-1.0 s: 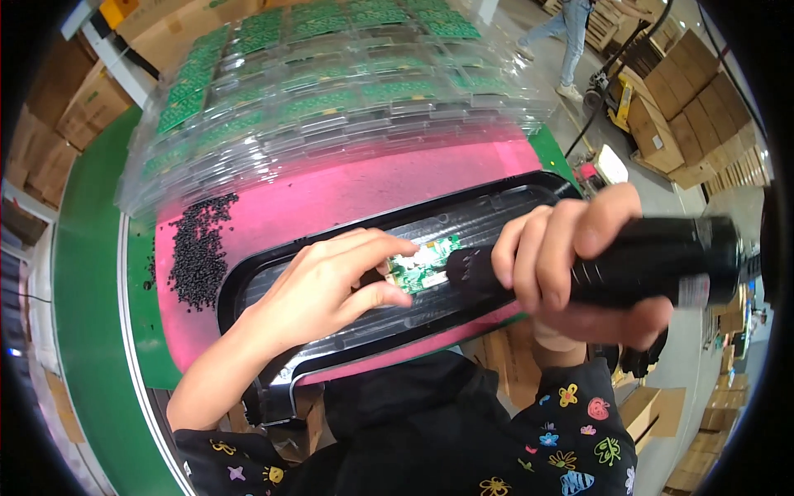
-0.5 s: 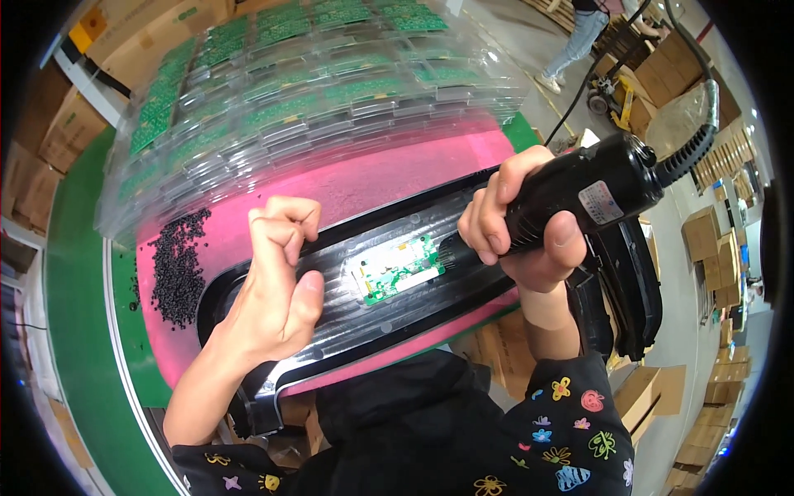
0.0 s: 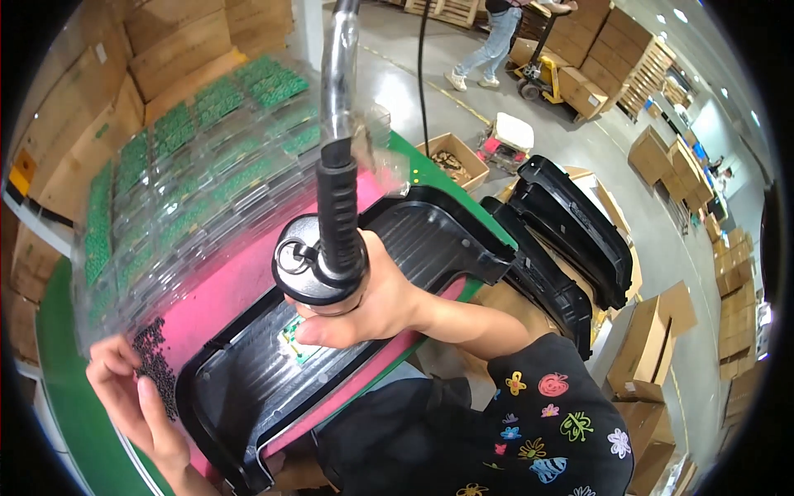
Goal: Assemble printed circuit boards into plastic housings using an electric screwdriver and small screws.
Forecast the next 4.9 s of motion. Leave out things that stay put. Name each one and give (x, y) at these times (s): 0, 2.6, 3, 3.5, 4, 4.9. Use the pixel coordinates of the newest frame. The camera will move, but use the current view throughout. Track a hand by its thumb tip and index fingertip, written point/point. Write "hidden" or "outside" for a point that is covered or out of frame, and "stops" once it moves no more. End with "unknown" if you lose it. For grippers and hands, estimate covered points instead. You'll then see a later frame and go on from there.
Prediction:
black electric screwdriver: (320, 267) (323, 205) stops
black plastic housing: (543, 279) (526, 256) (467, 256) (334, 353) (328, 342) (342, 350)
green circuit board: hidden hidden hidden hidden (262, 86) (295, 323)
right hand: (293, 341)/(291, 294) (531, 279)/(534, 273) (524, 306)/(526, 302) (287, 124)/(270, 102) (305, 88)/(264, 69) (366, 327)/(340, 262)

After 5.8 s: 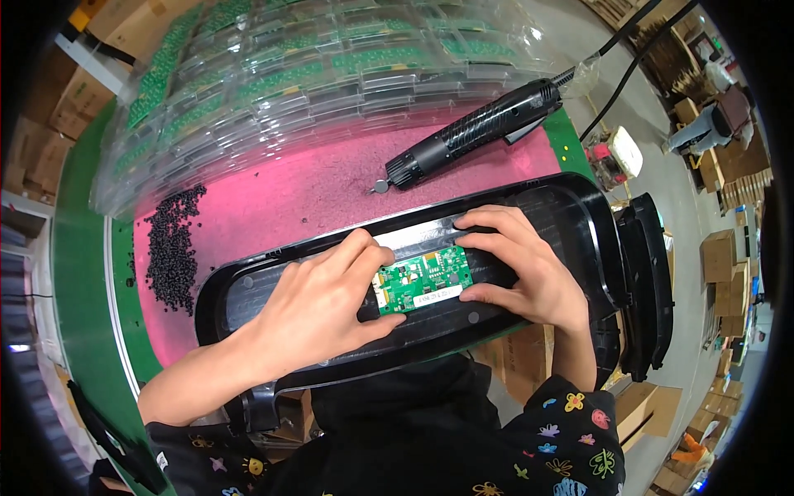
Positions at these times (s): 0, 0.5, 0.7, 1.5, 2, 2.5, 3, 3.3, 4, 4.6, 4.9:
black electric screwdriver: (471, 134) (471, 134) (471, 134) (445, 84) (516, 364) (569, 437) (562, 429) (578, 380) (595, 215) (582, 290) (553, 407)
black plastic housing: (416, 295) (416, 295) (376, 294) (390, 309) stops
green circuit board: (423, 280) (412, 286) (412, 286) (412, 286) (412, 286) (412, 286) (412, 286) (412, 286) (425, 280) (416, 283) (403, 290)
pinch of small black screws: hidden hidden hidden (184, 231) (365, 286) (370, 290) (397, 289) hidden hidden hidden (380, 301)
left hand: (388, 316)/(384, 265) (383, 307)/(371, 241) (210, 210)/(202, 193) (182, 238)/(182, 223) (348, 289)/(354, 272) (372, 300)/(377, 250) (372, 298)/(393, 271) (360, 302)/(361, 289) (370, 319)/(367, 301) (368, 305)/(361, 295) (373, 310)/(373, 293)
right hand: (469, 295)/(466, 242) (481, 293)/(485, 219) (561, 209)/(586, 147) (465, 40)/(432, 23) (748, 264)/(668, 153) unknown

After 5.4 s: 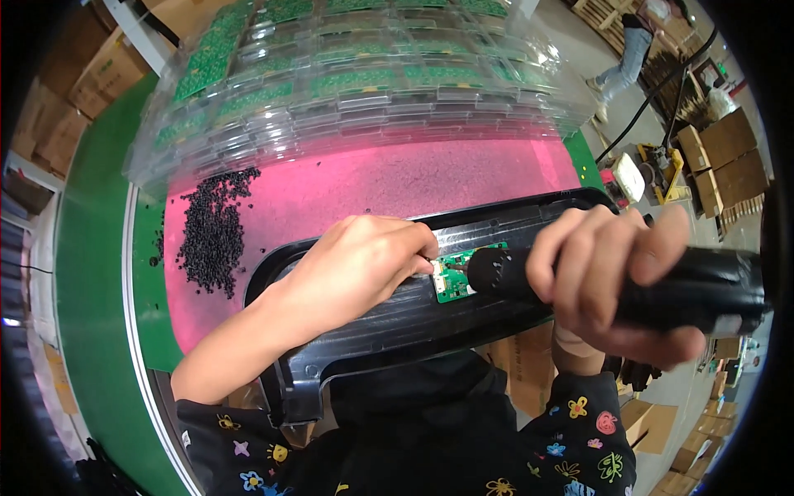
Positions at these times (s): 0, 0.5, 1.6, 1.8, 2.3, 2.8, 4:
black electric screwdriver: (620, 283) (590, 234) (582, 194) (569, 193) (621, 267) (611, 271) (608, 293)
left hand: (426, 267)/(425, 251) (424, 231)/(407, 228) (417, 241)/(414, 228) (416, 245)/(416, 224) (436, 277)/(437, 261) (422, 265)/(429, 254) (428, 287)/(429, 272)
right hand: (689, 367)/(651, 259) (607, 268)/(534, 200) (510, 241)/(478, 192) (499, 246)/(475, 190) (715, 340)/(657, 245) (708, 332)/(635, 243) (650, 384)/(582, 274)

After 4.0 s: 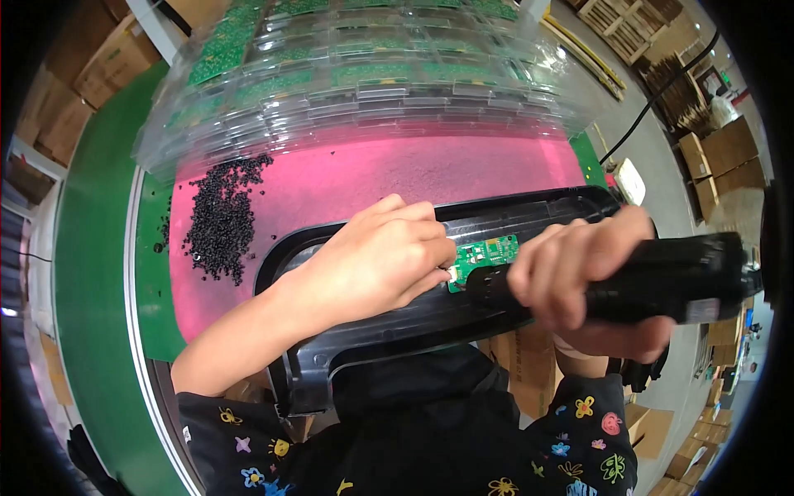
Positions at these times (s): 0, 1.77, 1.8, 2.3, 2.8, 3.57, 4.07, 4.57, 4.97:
black electric screwdriver: (614, 283) (605, 180) (592, 175) (544, 145) stops
black plastic housing: (447, 291) (462, 281) (464, 284) (466, 278) (477, 269) (69, 302) (78, 383) stops
black plastic housing: hidden hidden hidden hidden (615, 332) (615, 332) (620, 310) (624, 290) (497, 299)
green circuit board: (480, 260) (480, 260) (480, 260) (480, 260) (456, 270) (51, 299) (74, 390) stops
left hand: (440, 276)/(441, 261) (429, 247)/(437, 238) (429, 246)/(437, 237) (384, 227)/(396, 188) (276, 265)/(278, 251) (83, 355)/(84, 344) (107, 336)/(84, 347) (315, 222)/(319, 201) (386, 228)/(394, 189)
right hand: (664, 355)/(596, 254) (634, 132)/(609, 136) (628, 127)/(607, 131) (674, 223)/(659, 166) (697, 281)/(700, 277) (646, 312)/(658, 301) (581, 320)/(595, 314) (628, 308)/(641, 297) (551, 341)/(558, 338)

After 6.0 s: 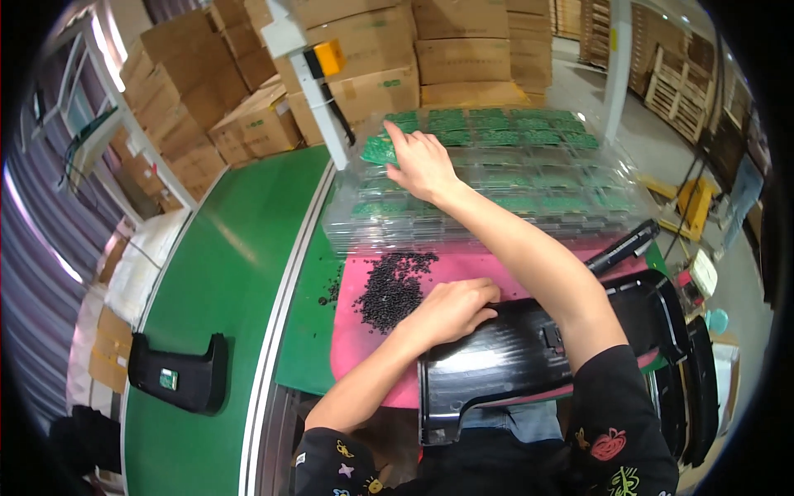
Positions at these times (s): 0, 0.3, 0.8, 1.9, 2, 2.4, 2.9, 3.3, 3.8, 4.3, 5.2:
black electric screwdriver: (623, 249) (623, 249) (623, 249) (623, 249) (623, 249) (623, 249) (623, 249) (615, 250) (631, 238) (660, 291) (654, 298)
green circuit board: (382, 150) (484, 165) (562, 290) (570, 354) (566, 342) (564, 339) (565, 330) stops
pinch of small black screws: hidden hidden hidden hidden hidden hidden hidden hidden (475, 288) (557, 302) (554, 330)
left hand: (494, 314)/(491, 300) (478, 315)/(481, 288) (529, 327)/(525, 259) (542, 378)/(538, 343) (539, 370)/(535, 337) (537, 364)/(536, 329) (513, 330)/(508, 300) (399, 310)/(411, 294) (470, 292)/(470, 281) (550, 306)/(551, 299) (544, 338)/(550, 323)
right hand: (393, 170)/(391, 124) (478, 191)/(508, 121) (585, 328)/(630, 245) (597, 370)/(598, 330) (592, 357)/(589, 321) (589, 354)/(586, 317) (621, 324)/(628, 275) (636, 228)/(640, 215) (664, 208)/(633, 201) (724, 274)/(683, 243) (703, 324)/(660, 273)

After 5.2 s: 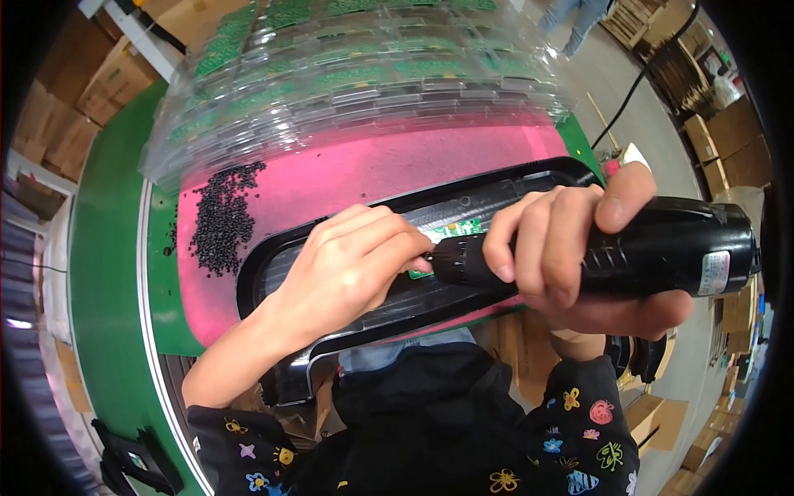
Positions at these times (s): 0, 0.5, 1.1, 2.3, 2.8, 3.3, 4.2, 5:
black electric screwdriver: (602, 252) (602, 176) (573, 148) (590, 259) (603, 210) (594, 194) (584, 265) (525, 220)
pinch of small black screws: (428, 257) hidden hidden (446, 279) hidden hidden (440, 258) hidden
left hand: (415, 266)/(418, 248) (412, 235)/(400, 227) (406, 274)/(414, 260) (435, 287)/(431, 270) (407, 260)/(399, 248) (403, 239)/(397, 234) (437, 275)/(428, 255) (392, 216)/(389, 207)
right hand: (690, 328)/(621, 206) (649, 176)/(563, 136) (582, 152)/(515, 133) (708, 334)/(672, 227) (658, 234)/(577, 175) (615, 217)/(544, 173) (698, 350)/(668, 228) (563, 275)/(481, 168)

